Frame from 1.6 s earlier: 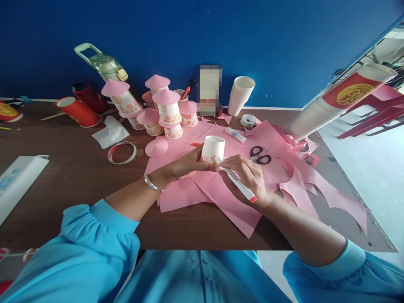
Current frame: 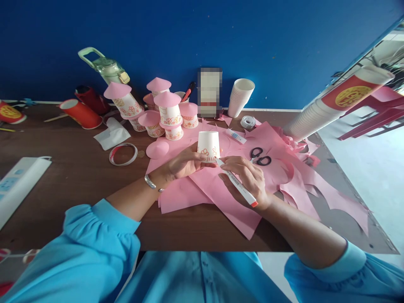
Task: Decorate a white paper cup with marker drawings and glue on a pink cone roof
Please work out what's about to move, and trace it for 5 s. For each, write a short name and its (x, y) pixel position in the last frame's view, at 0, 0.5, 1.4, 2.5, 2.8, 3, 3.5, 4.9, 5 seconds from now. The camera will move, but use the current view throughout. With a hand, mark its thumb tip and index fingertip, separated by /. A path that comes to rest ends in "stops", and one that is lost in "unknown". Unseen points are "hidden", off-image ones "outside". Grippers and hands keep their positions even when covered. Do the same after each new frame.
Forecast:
white paper cup with red drawings: (208, 147) (208, 148) (201, 142) (200, 139) (200, 138) (200, 140) (203, 144) (210, 150) (211, 150)
white marker with red end: (238, 184) (236, 185) (256, 147) (270, 128) (250, 137) (236, 148) (237, 153) (234, 167) (234, 166)
left hand: (210, 158)/(218, 142) (211, 160)/(216, 152) (193, 148)/(211, 143) (186, 135)/(207, 149) (189, 135)/(208, 143) (190, 136)/(212, 145) (207, 164)/(211, 151) (218, 168)/(214, 151) (218, 169)/(214, 151)
right hand: (221, 175)/(218, 169) (220, 176)/(217, 168) (247, 140)/(245, 140) (265, 116)/(251, 117) (240, 122)/(227, 127) (222, 139)/(217, 136) (226, 147)/(221, 143) (222, 152)/(217, 154) (222, 152)/(217, 153)

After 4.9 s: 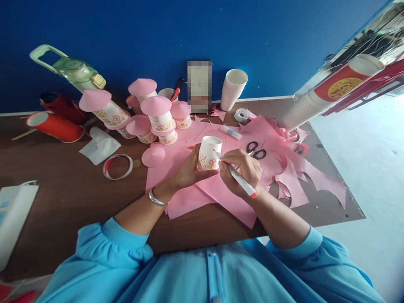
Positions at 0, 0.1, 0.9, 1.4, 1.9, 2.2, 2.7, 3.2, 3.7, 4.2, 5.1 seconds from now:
white marker with red end: (237, 175) (236, 175) (231, 177) (234, 177) (238, 172) (239, 171) (240, 170) (240, 174) (224, 183) stops
right hand: (223, 160)/(219, 164) (223, 160)/(219, 163) (220, 160)/(217, 164) (221, 158)/(218, 162) (225, 156)/(223, 159) (227, 154)/(224, 158) (227, 155)/(225, 159) (227, 156)/(224, 162) (212, 165)/(210, 168) (214, 163)/(212, 166) (212, 165)/(210, 170)

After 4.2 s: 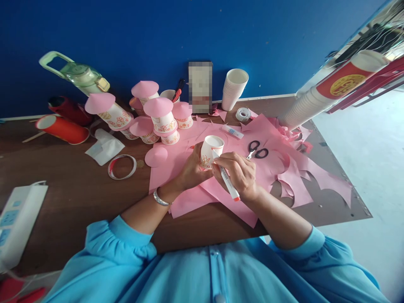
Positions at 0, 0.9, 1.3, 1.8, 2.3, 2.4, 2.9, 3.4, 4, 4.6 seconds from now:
white marker with red end: (227, 180) (224, 180) (228, 176) (231, 175) (232, 173) (234, 173) (237, 172) (235, 172) (225, 182) (230, 178)
left hand: (221, 169)/(211, 153) (219, 169)/(207, 151) (218, 166)/(208, 147) (216, 166)/(207, 147) (213, 166)/(208, 147) (213, 166)/(208, 148) (215, 167)/(212, 152) (214, 167)/(210, 151) (219, 172)/(206, 152) (218, 169)/(208, 151)
right hand: (216, 162)/(213, 165) (214, 164)/(212, 169) (219, 161)/(216, 164) (222, 159)/(217, 162) (222, 157)/(220, 162) (223, 157)/(221, 161) (225, 156)/(222, 160) (223, 157)/(220, 162) (212, 165)/(210, 168) (217, 161)/(216, 164)

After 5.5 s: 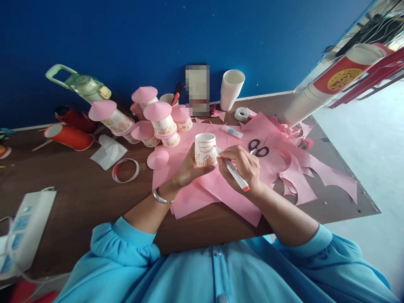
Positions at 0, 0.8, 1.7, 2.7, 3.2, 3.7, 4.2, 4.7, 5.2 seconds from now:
white paper cup with red drawings: (205, 150) (208, 151) (206, 151) (202, 141) (205, 143) (197, 145) (187, 144) (191, 146) (199, 154)
white marker with red end: (232, 171) (234, 175) (231, 177) (227, 152) (219, 163) (219, 171) (235, 181) (243, 177) (241, 176)
left hand: (217, 167)/(208, 150) (219, 170)/(210, 152) (218, 168)/(208, 150) (200, 150)/(205, 138) (197, 149)/(207, 138) (204, 152)/(205, 143) (176, 145)/(196, 145) (181, 147)/(201, 147) (189, 155)/(203, 158)
right hand: (222, 156)/(219, 159) (221, 159)/(218, 161) (219, 161)/(216, 166) (216, 156)/(215, 143) (218, 160)/(202, 156) (210, 170)/(198, 163) (217, 177)/(216, 154) (223, 166)/(218, 159) (222, 164)/(223, 162)

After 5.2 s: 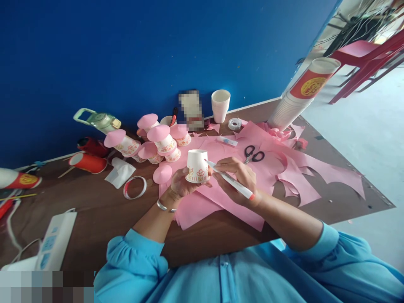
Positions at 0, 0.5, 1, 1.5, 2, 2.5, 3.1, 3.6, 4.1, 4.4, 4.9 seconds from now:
white paper cup with red drawings: (197, 166) (199, 167) (198, 166) (197, 165) (200, 159) (204, 159) (203, 159) (205, 159) (203, 159) stops
white marker with red end: (232, 181) (231, 180) (229, 181) (228, 182) (225, 190) (220, 187) (220, 185) (219, 183) (217, 186) (216, 185) (219, 187)
left hand: (188, 167)/(202, 169) (190, 169)/(202, 168) (189, 167)/(203, 166) (189, 168)/(202, 165) (206, 167)/(205, 161) (209, 168)/(200, 157) (210, 168)/(200, 157) (209, 169)/(201, 158) stops
right hand: (215, 172)/(214, 171) (214, 172)/(213, 169) (213, 173)/(212, 173) (212, 174)/(212, 175) (211, 178)/(207, 178) (210, 174)/(206, 175) (211, 173)/(206, 172) (211, 171)/(206, 171) (209, 175)/(203, 173) stops

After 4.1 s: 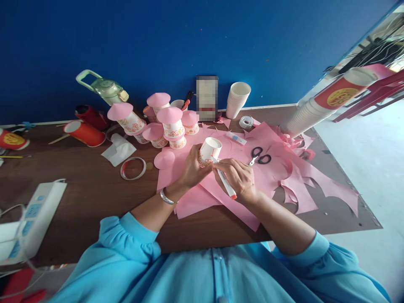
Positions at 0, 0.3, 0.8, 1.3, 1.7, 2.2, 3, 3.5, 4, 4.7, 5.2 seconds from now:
white marker with red end: (224, 180) (224, 180) (227, 182) (227, 182) (228, 181) (231, 180) (235, 178) (237, 177) (239, 181) (222, 184) (222, 183)
right hand: (216, 168)/(212, 165) (215, 169)/(212, 167) (216, 169)/(214, 166) (218, 167)/(214, 164) (218, 167)/(216, 164) (220, 167)/(218, 163) (223, 168)/(221, 162) (225, 165)/(223, 162) (224, 167)/(223, 164) (215, 173)/(208, 171) (214, 171)/(211, 171)

